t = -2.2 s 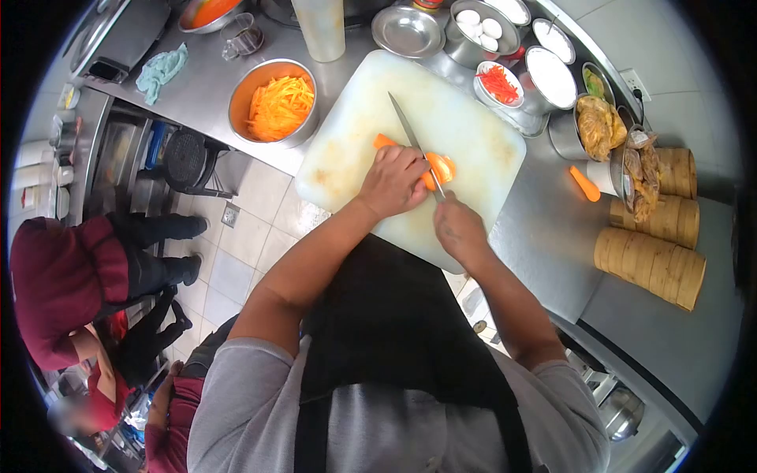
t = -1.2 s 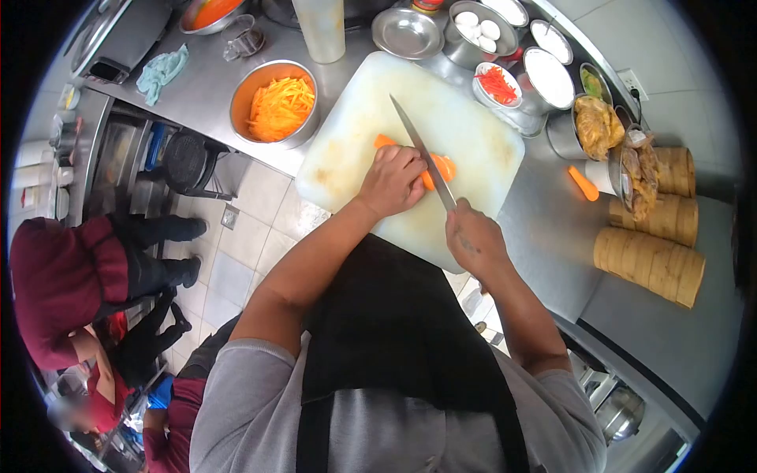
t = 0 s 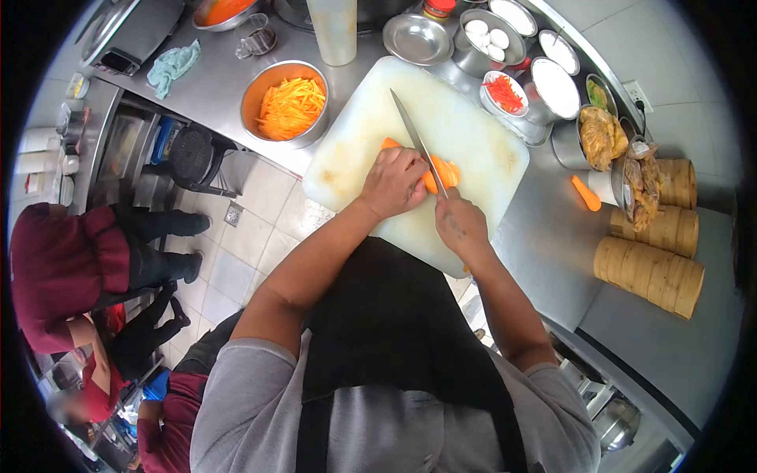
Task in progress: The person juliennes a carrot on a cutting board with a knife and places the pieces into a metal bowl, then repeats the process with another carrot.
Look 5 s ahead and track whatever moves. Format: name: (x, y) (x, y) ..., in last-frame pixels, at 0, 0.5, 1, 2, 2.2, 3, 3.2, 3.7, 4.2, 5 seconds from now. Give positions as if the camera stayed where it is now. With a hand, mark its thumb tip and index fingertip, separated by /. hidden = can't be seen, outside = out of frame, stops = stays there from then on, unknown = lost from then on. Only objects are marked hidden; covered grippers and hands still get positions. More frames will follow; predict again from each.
yellow-handled chef's knife: (433, 170) (451, 203) (432, 171) (435, 175) (442, 181) (438, 176) (447, 202) (432, 175) (443, 196) (441, 194)
right hand: (441, 196)/(449, 202) (463, 231)/(472, 238) (439, 198)/(447, 201) (440, 202)/(449, 200) (456, 218)/(462, 215) (450, 208)/(457, 213) (460, 228)/(466, 232) (438, 206)/(445, 209) (456, 224)/(464, 228) (452, 223)/(460, 226)

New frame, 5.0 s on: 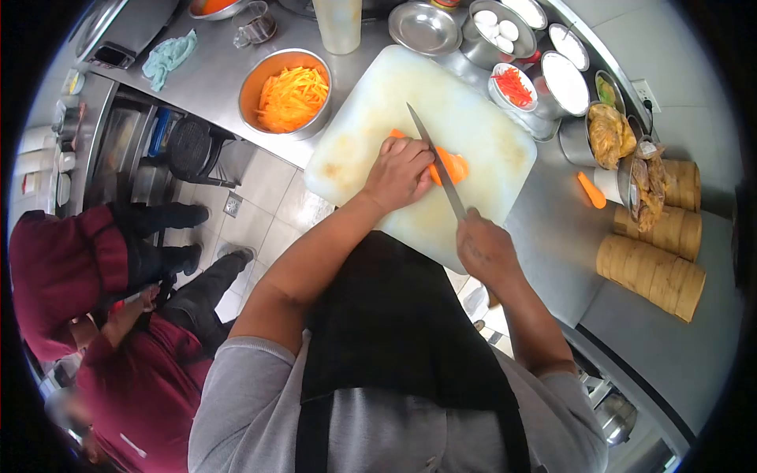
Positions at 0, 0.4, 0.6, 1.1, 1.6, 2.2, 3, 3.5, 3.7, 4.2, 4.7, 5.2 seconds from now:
yellow-handled chef's knife: (450, 190) (438, 166) (439, 159) (483, 159) (491, 152) (491, 152) (474, 166) (451, 192) (453, 195) (452, 190) (435, 162) (438, 176)
right hand: (459, 220)/(468, 223) (444, 192)/(451, 196) (449, 190)/(456, 195) (485, 192)/(505, 190) (448, 179)/(460, 155) (444, 167)/(450, 156) (480, 211)/(485, 201) (466, 221)/(475, 229) (469, 225)/(477, 233) (474, 230)/(478, 229) (443, 192)/(451, 195) (452, 208)/(458, 213)

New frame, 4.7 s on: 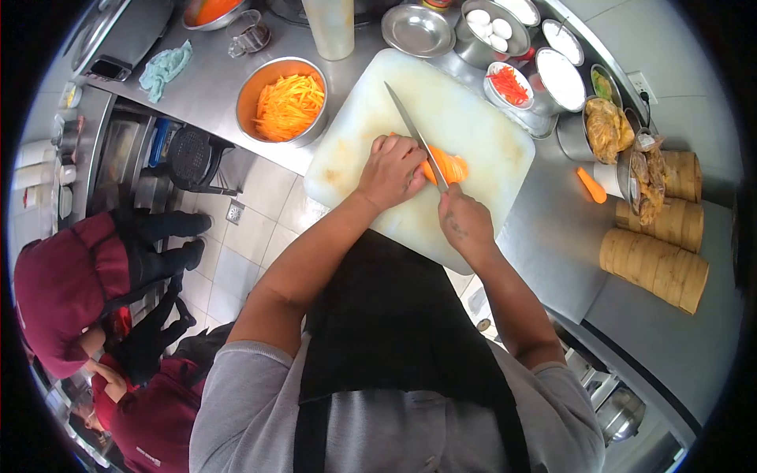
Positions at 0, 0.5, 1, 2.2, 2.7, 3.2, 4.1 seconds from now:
yellow-handled chef's knife: (433, 164) (437, 178) (428, 161) (439, 174) (428, 160) (443, 187) (434, 171)
right hand: (442, 194)/(451, 197) (452, 209)/(458, 214) (436, 192)/(446, 196) (455, 202)/(462, 206) (435, 184)/(444, 190) (453, 211)/(462, 216) (447, 197)/(455, 202)

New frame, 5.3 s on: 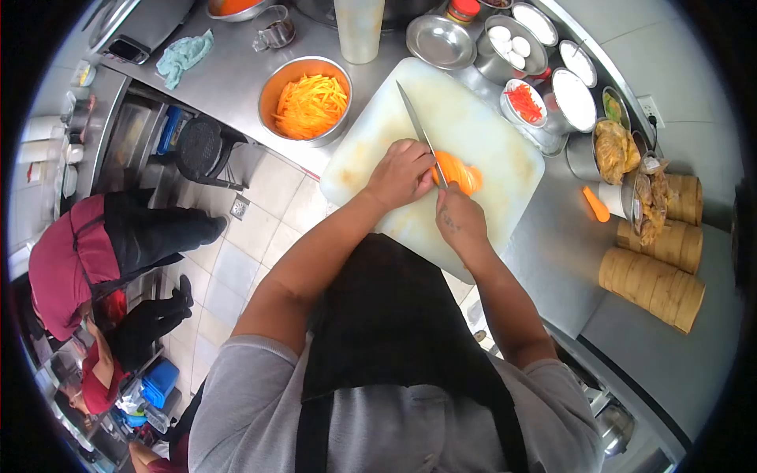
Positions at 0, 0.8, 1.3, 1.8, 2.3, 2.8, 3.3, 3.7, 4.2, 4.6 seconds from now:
left hand: (428, 170)/(432, 160) (426, 167)/(432, 154) (422, 166)/(427, 155) (423, 166)/(427, 154) (422, 166)/(427, 153) (422, 166)/(426, 153) (419, 163)/(422, 152) (418, 164)/(423, 151) (417, 160)/(420, 151) (417, 156)/(419, 148)

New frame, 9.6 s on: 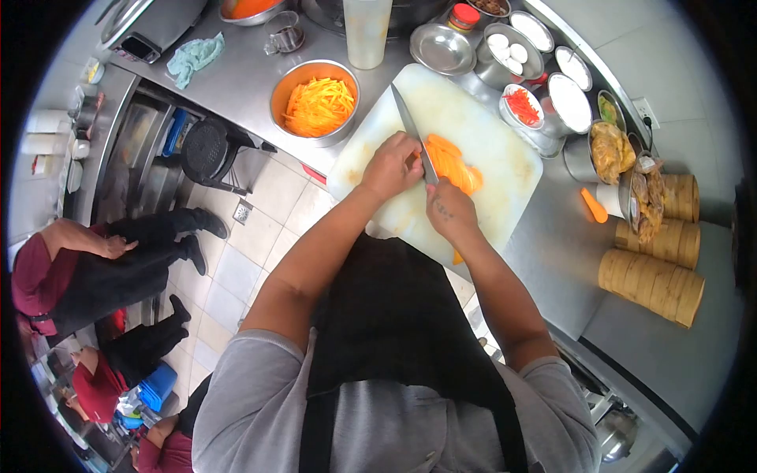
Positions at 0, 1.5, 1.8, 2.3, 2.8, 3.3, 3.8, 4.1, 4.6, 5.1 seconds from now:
yellow-handled chef's knife: (427, 162) (501, 163) stops
peeled carrot: (447, 163) (447, 169) (448, 169) (445, 172) (443, 168) (454, 175) (457, 182) (458, 185) (460, 186) (456, 192)
left hand: (417, 158)/(415, 150) (436, 158)/(442, 139) (432, 159)/(435, 140) (436, 181)/(439, 139) (430, 176)/(437, 142) (444, 188)/(447, 142) (450, 197)/(461, 156) (454, 201)/(469, 163) (457, 204)/(472, 166) (458, 209)/(464, 174)
right hand: (429, 184)/(439, 191) (450, 143)/(464, 136) (453, 140)/(459, 142) (456, 175)/(461, 176) (446, 173)/(452, 175) (468, 187)/(476, 162) (470, 199)/(470, 166) (470, 202)/(471, 171) (462, 202)/(469, 171) (471, 204)/(463, 179)

